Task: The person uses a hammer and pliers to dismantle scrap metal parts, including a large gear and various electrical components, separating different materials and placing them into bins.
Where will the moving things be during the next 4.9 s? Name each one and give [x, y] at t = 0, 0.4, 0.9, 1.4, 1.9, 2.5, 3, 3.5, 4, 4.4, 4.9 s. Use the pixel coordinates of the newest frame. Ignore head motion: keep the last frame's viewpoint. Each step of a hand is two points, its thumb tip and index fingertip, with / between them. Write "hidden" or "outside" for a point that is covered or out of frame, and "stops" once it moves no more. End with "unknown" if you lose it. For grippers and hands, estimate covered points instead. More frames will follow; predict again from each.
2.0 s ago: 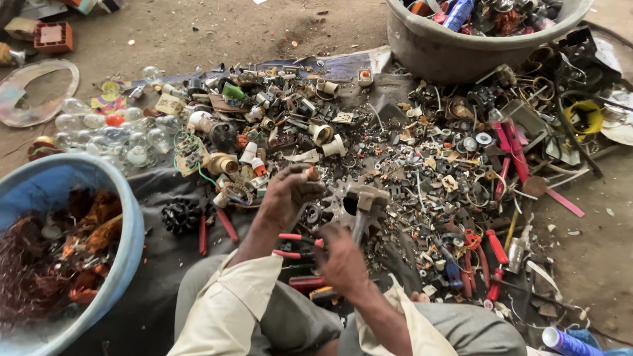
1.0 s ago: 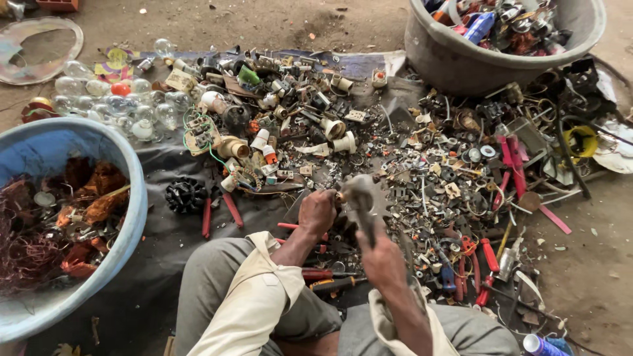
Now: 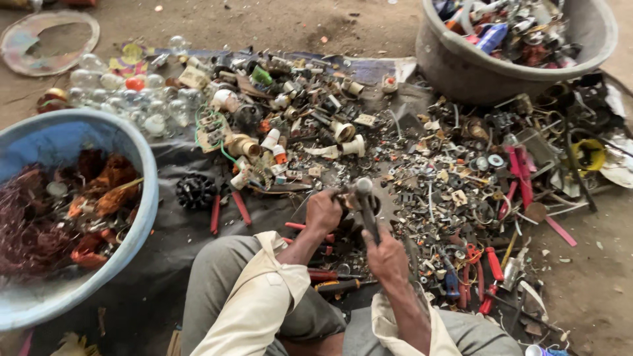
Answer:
steel hammer: [368, 211] [357, 207] [375, 201] [385, 201] [362, 209] [377, 217] [382, 217] stops
small copper-wound component: [338, 197] [325, 192] [348, 202] [349, 187] [341, 197] [343, 188] [353, 218] [349, 232] [364, 238] [357, 244] [361, 239]
left hand: [335, 196]/[339, 191] [325, 197]/[332, 192] [340, 195]/[340, 188] [345, 193]/[344, 195] [337, 197]/[332, 202] [339, 194]/[339, 195] [353, 221]/[350, 225] [346, 234]/[343, 236] [358, 240]/[361, 239] stops
right hand: [365, 231]/[374, 223] [361, 227]/[373, 209] [372, 227]/[384, 214] [379, 225]/[388, 213] [366, 234]/[374, 225] [374, 230]/[379, 225] [361, 230]/[360, 224] [385, 227]/[378, 226] [369, 239]/[366, 235] [362, 247]/[359, 243] [360, 247]/[356, 242]

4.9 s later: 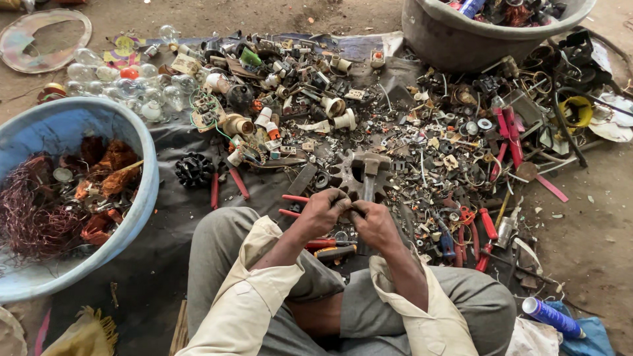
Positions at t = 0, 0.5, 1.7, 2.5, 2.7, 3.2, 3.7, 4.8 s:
small copper-wound component: [350, 205] hidden [350, 200] [341, 198] [338, 197] [331, 196] [342, 194] [345, 205]
left hand: [347, 201]/[346, 204] [344, 197]/[342, 202] [346, 197]/[351, 195] [253, 164]/[254, 167] [154, 175]/[171, 170] [295, 167]/[335, 171] [318, 180]/[322, 187] [344, 205]/[344, 197]
right hand: [350, 212]/[346, 208] [349, 214]/[348, 213] [355, 200]/[353, 197] [349, 209]/[346, 201] [347, 209]/[342, 205] [343, 206]/[343, 192] [349, 198]/[343, 197] [349, 209]/[345, 209]

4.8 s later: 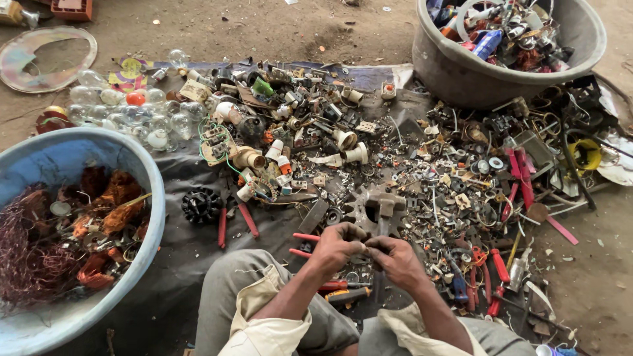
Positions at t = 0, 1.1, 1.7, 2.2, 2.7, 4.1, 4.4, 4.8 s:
steel hammer: [384, 222] hidden hidden hidden [387, 221] [387, 227] [402, 215] [388, 222]
brass ring fitting: hidden hidden [314, 162] [331, 183] [346, 209] [352, 215] [354, 218] [354, 220]
left hand: [363, 247]/[363, 237] [359, 228]/[358, 226] [361, 228]/[361, 229] [328, 204]/[325, 203] [338, 205]/[340, 211] [343, 210]/[341, 216] stops
right hand: [368, 250]/[363, 249] [317, 122]/[311, 115] [322, 166]/[316, 166] [341, 177]/[335, 175] [387, 242]/[393, 237] [389, 250]/[399, 245] [399, 247]/[402, 252] [386, 246]/[400, 249]

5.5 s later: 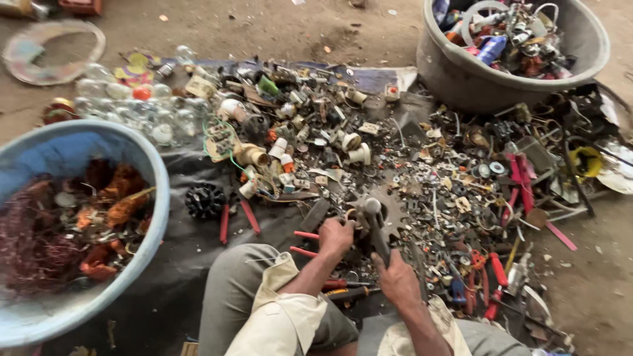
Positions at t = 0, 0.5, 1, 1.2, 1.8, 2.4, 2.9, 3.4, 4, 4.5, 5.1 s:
steel hammer: [377, 229] [404, 219] [385, 222] [442, 237] [402, 221] [409, 221] [413, 221] [396, 224] [385, 232] [418, 237] [418, 242]
left hand: [354, 219]/[348, 224] [353, 215]/[349, 222] [351, 217]/[349, 226] [351, 219]/[350, 228] [355, 219]/[351, 228] [353, 226]/[349, 231] [355, 227]/[352, 233] [354, 224]/[349, 229] [357, 223]/[350, 230] [350, 231]/[347, 241] [352, 225]/[348, 236]
right hand: [374, 257]/[388, 262] [397, 248]/[393, 253] [384, 246]/[388, 255] [412, 252]/[405, 251] [401, 244]/[392, 256] [405, 247]/[403, 255] [411, 246]/[404, 258] [394, 250]/[397, 264] [383, 248]/[387, 264] [402, 260]/[401, 258] [410, 268]/[408, 257]

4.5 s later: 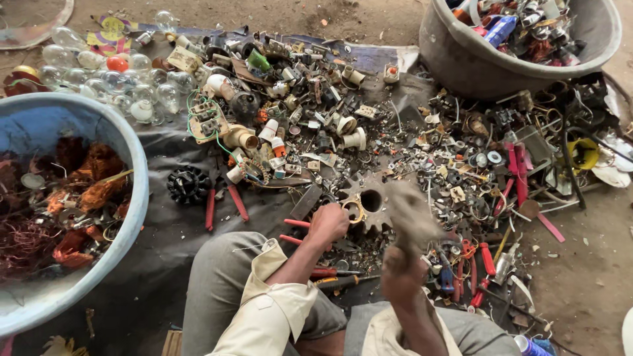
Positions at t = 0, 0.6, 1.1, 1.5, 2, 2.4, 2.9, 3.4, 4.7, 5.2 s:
steel hammer: [408, 225] [408, 230] [376, 226] [380, 223] [427, 235] [463, 227] [411, 214] [380, 219] [376, 223] [407, 224]
left hand: [340, 217]/[336, 227] [342, 212]/[338, 222] [347, 206]/[339, 211] [352, 211]/[345, 216] [347, 212]/[342, 227] [346, 210]/[343, 226] [348, 211]/[341, 219] [347, 203]/[340, 213] [344, 212]/[339, 219] [349, 214]/[342, 222]
right hand: [392, 248]/[391, 246] [401, 257]/[399, 245] [375, 241]/[384, 252] [379, 237]/[374, 255] [399, 249]/[394, 248] [425, 261]/[411, 251] [404, 240]/[400, 244] [374, 239]/[383, 249] [379, 238]/[385, 245] [389, 240]/[388, 244]

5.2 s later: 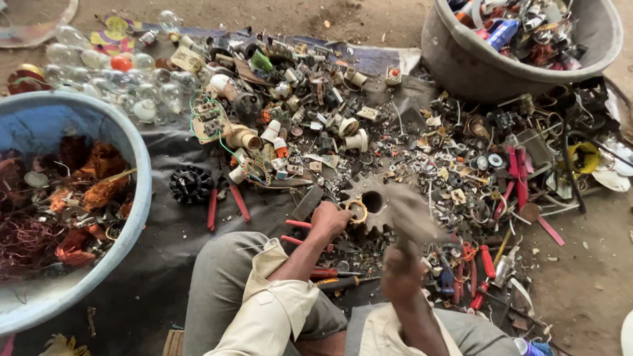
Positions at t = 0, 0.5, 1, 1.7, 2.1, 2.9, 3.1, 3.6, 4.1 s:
steel hammer: [408, 225] [412, 226] [397, 221] [373, 218] [376, 218] [390, 228] stops
brass ring fitting: [356, 212] [355, 208] [355, 209] [345, 201] [342, 195] [378, 224] [386, 224] hidden hidden
left hand: [349, 214]/[342, 222] [347, 211]/[340, 221] [348, 212]/[339, 219] [341, 199]/[336, 204] [338, 196]/[335, 202] [367, 216]/[367, 222] [346, 191]/[347, 195] [345, 187]/[343, 185] [349, 192]/[346, 189]
right hand: [389, 241]/[387, 244] [391, 243]/[385, 242] [386, 239]/[389, 231] [376, 235]/[378, 252] [380, 236]/[378, 248] [392, 221]/[383, 218] [396, 216]/[388, 218] [440, 146]/[438, 139] [298, 291]/[303, 276]

